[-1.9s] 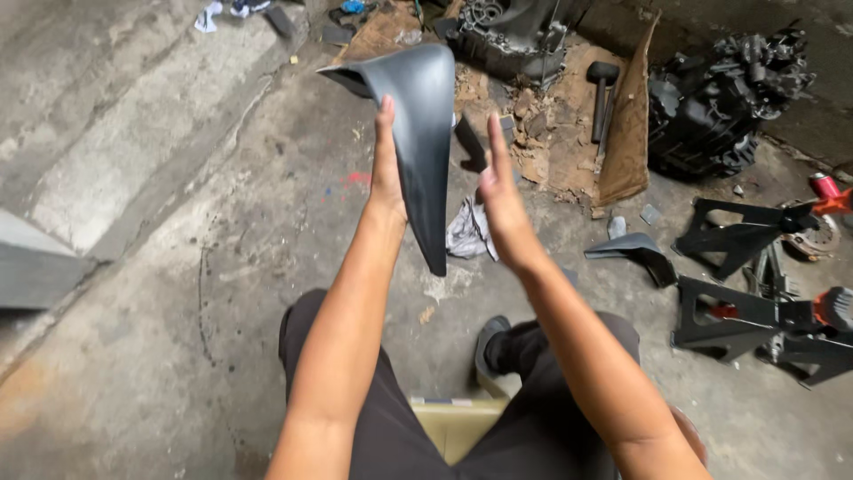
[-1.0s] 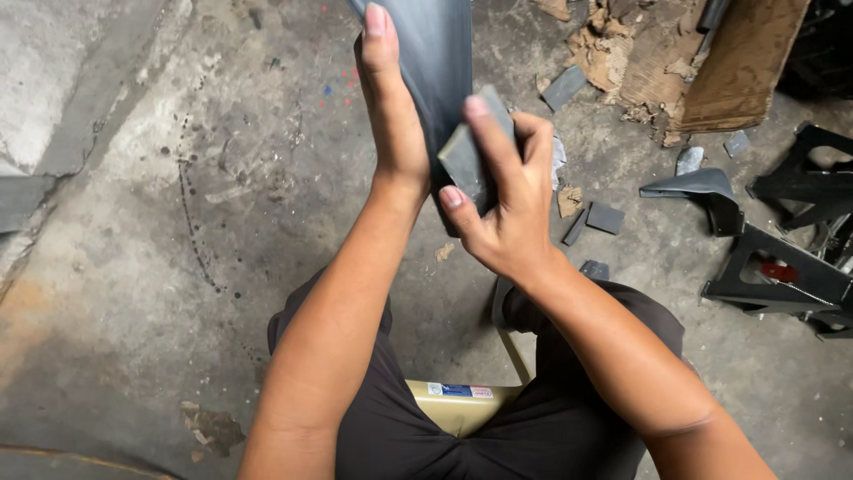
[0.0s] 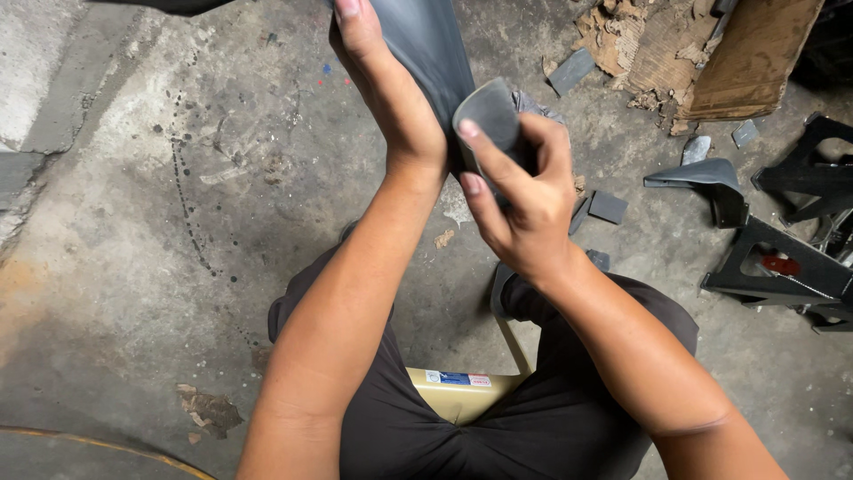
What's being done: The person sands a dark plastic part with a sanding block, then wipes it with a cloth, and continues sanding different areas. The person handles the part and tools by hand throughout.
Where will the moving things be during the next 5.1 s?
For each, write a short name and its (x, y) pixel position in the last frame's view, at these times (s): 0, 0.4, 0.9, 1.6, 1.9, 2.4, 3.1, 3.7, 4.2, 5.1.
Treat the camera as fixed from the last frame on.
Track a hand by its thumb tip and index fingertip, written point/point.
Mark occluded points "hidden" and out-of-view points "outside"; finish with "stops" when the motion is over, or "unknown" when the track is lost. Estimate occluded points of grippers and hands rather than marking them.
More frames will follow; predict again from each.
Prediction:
dark gray curved plastic mud flap: (424, 37) (429, 35) (460, 36) (434, 37) (398, 37) (409, 54) (422, 50) (433, 65) (439, 72) (436, 72)
gray flexible sanding pad: (490, 120) (493, 118) (509, 105) (487, 104) (467, 138) (476, 121) (482, 121) (485, 135) stops
left hand: (344, 21)/outside (351, 13)/outside (390, 15)/outside (368, 21)/outside (311, 12)/outside (301, 24)/outside (346, 29)/(404, 2) (358, 28)/(426, 12) (360, 28)/(429, 23) (378, 21)/(425, 29)
right hand: (469, 169)/(477, 120) (474, 163)/(472, 121) (477, 156)/(473, 116) (467, 160)/(462, 121) (456, 172)/(446, 130) (458, 167)/(450, 124) (462, 168)/(454, 124) (462, 171)/(454, 126) (466, 174)/(456, 127) (474, 172)/(462, 128)

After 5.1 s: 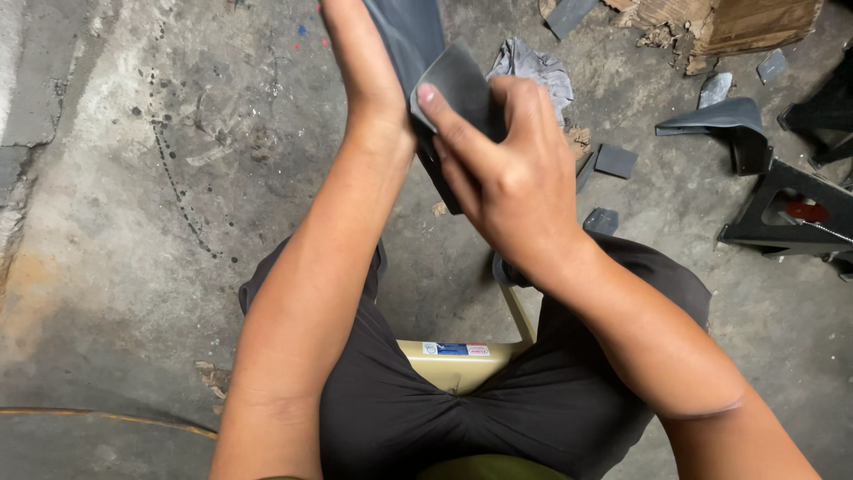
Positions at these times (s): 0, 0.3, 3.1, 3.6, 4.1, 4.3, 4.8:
dark gray curved plastic mud flap: (408, 24) (423, 21) (390, 33) (394, 30) (412, 41) (420, 45) (447, 37)
gray flexible sanding pad: (457, 91) (475, 56) (449, 71) (452, 72) (476, 59) (497, 49) (504, 48)
right hand: (451, 137)/(430, 88) (461, 118)/(446, 69) (434, 134)/(414, 93) (438, 134)/(419, 86) (456, 123)/(443, 75) (469, 108)/(460, 60) (475, 110)/(466, 58)

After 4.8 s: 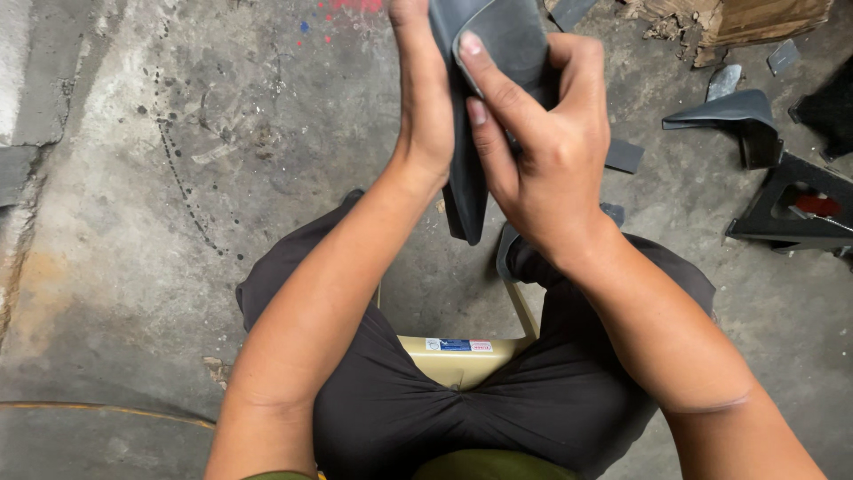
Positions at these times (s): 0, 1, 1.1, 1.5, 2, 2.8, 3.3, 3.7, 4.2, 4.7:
dark gray curved plastic mud flap: (449, 33) (471, 68) (471, 65) hidden hidden (481, 52) (372, 51) (444, 84) (419, 68) (455, 44)
gray flexible sanding pad: (507, 44) (521, 41) (521, 39) (474, 80) (445, 117) (545, 30) (444, 80) (542, 59) (524, 66) (544, 84)
left hand: (400, 5)/(471, 10) outside outside unknown
right hand: (477, 107)/(468, 55) (496, 103)/(487, 52) (499, 98)/(491, 47) (463, 127)/(451, 81) (438, 158)/(416, 116) (509, 78)/(510, 29) (433, 134)/(421, 89) (500, 80)/(502, 37) (493, 115)/(493, 63) (514, 139)/(513, 93)

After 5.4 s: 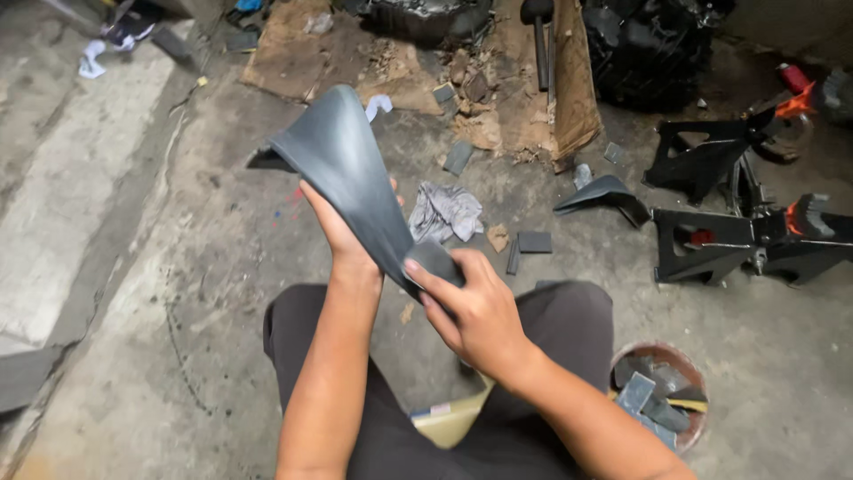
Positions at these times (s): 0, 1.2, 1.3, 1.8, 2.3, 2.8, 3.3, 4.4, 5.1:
dark gray curved plastic mud flap: (340, 160) (275, 135) (319, 128) (434, 192) (424, 204) (457, 241) (427, 309) (521, 349) (451, 295)
gray flexible sanding pad: (432, 264) (495, 384) (498, 366) (597, 361) (525, 470) (571, 465) (552, 431) (622, 451) (565, 351)
left hand: (303, 174)/(362, 147) (409, 197)/(399, 166) (421, 200)/(411, 167) (494, 283)/(483, 238) (476, 293)/(472, 250) (491, 314)/(491, 278) (477, 330)/(503, 293) (429, 314)/(554, 303) (427, 348)/(433, 362)
right hand: (429, 296)/(412, 263) (471, 380)/(453, 386) (476, 380)/(462, 384) (540, 393)/(549, 376) (509, 447)/(501, 458) (529, 468)/(517, 477) (520, 457)/(508, 447) (541, 449)/(616, 383) (526, 382)/(532, 362)

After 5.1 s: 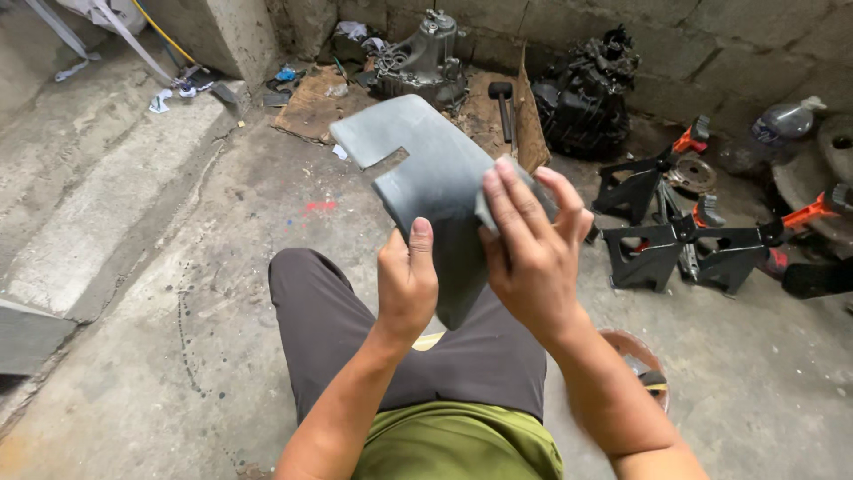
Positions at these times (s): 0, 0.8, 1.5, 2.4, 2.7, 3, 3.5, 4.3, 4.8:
dark gray curved plastic mud flap: (437, 187) (453, 228) (445, 218) (460, 198) (446, 187) (457, 190) (467, 212) (456, 214) (435, 204)
gray flexible sanding pad: (510, 197) (477, 200) (478, 238) (507, 234) (494, 244) (490, 278) (517, 256) (509, 196) (460, 245)
left hand: (420, 221)/(423, 252) (427, 245)/(431, 273) (419, 220)/(421, 255) (413, 204)/(415, 242) (418, 217)/(412, 254) (423, 235)/(413, 267) (427, 222)/(443, 219) (413, 200)/(418, 231) (404, 178)/(410, 206)
right hand: (489, 239)/(489, 198) (474, 243)/(434, 201) (489, 273)/(461, 247) (498, 275)/(477, 247) (497, 276)/(473, 257) (507, 271)/(484, 247) (525, 281)/(512, 246) (522, 253)/(485, 234) (488, 250)/(460, 231)

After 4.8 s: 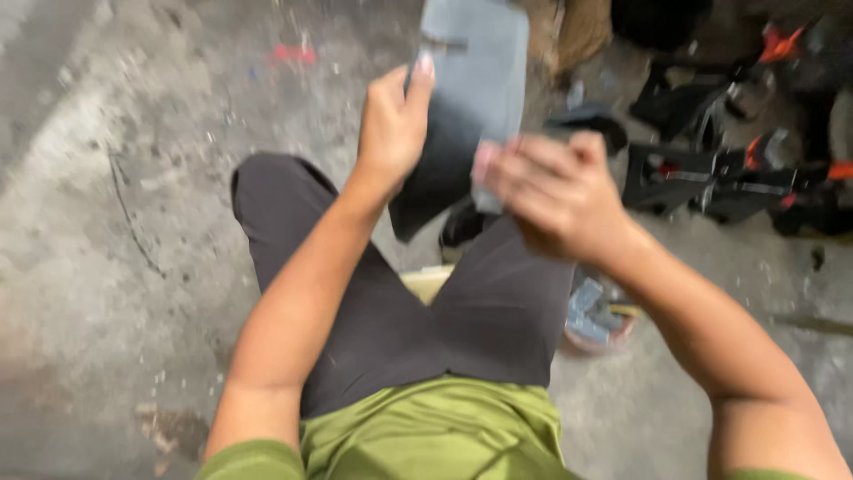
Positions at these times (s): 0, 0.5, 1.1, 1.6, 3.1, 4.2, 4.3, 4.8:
dark gray curved plastic mud flap: (464, 107) (431, 15) (395, 33) (396, 34) (430, 101) (397, 69) (384, 66) (374, 55)
gray flexible sanding pad: (490, 180) (448, 62) (417, 34) (422, 35) (442, 13) (411, 30) (400, 35) (393, 33)
left hand: (427, 59)/(427, 101) outside/(409, 30) (388, 19)/(381, 46) (380, 21)/(372, 48) (429, 82)/(415, 85) (386, 39)/(380, 63) (379, 25)/(374, 53) (363, 18)/(358, 47)
right hand: (524, 191)/(497, 165) (468, 76)/(453, 39) (422, 40)/(417, 9) (419, 50)/(423, 20) (448, 36)/outside (416, 56)/(412, 21) (410, 54)/(404, 20) (402, 60)/(400, 25)

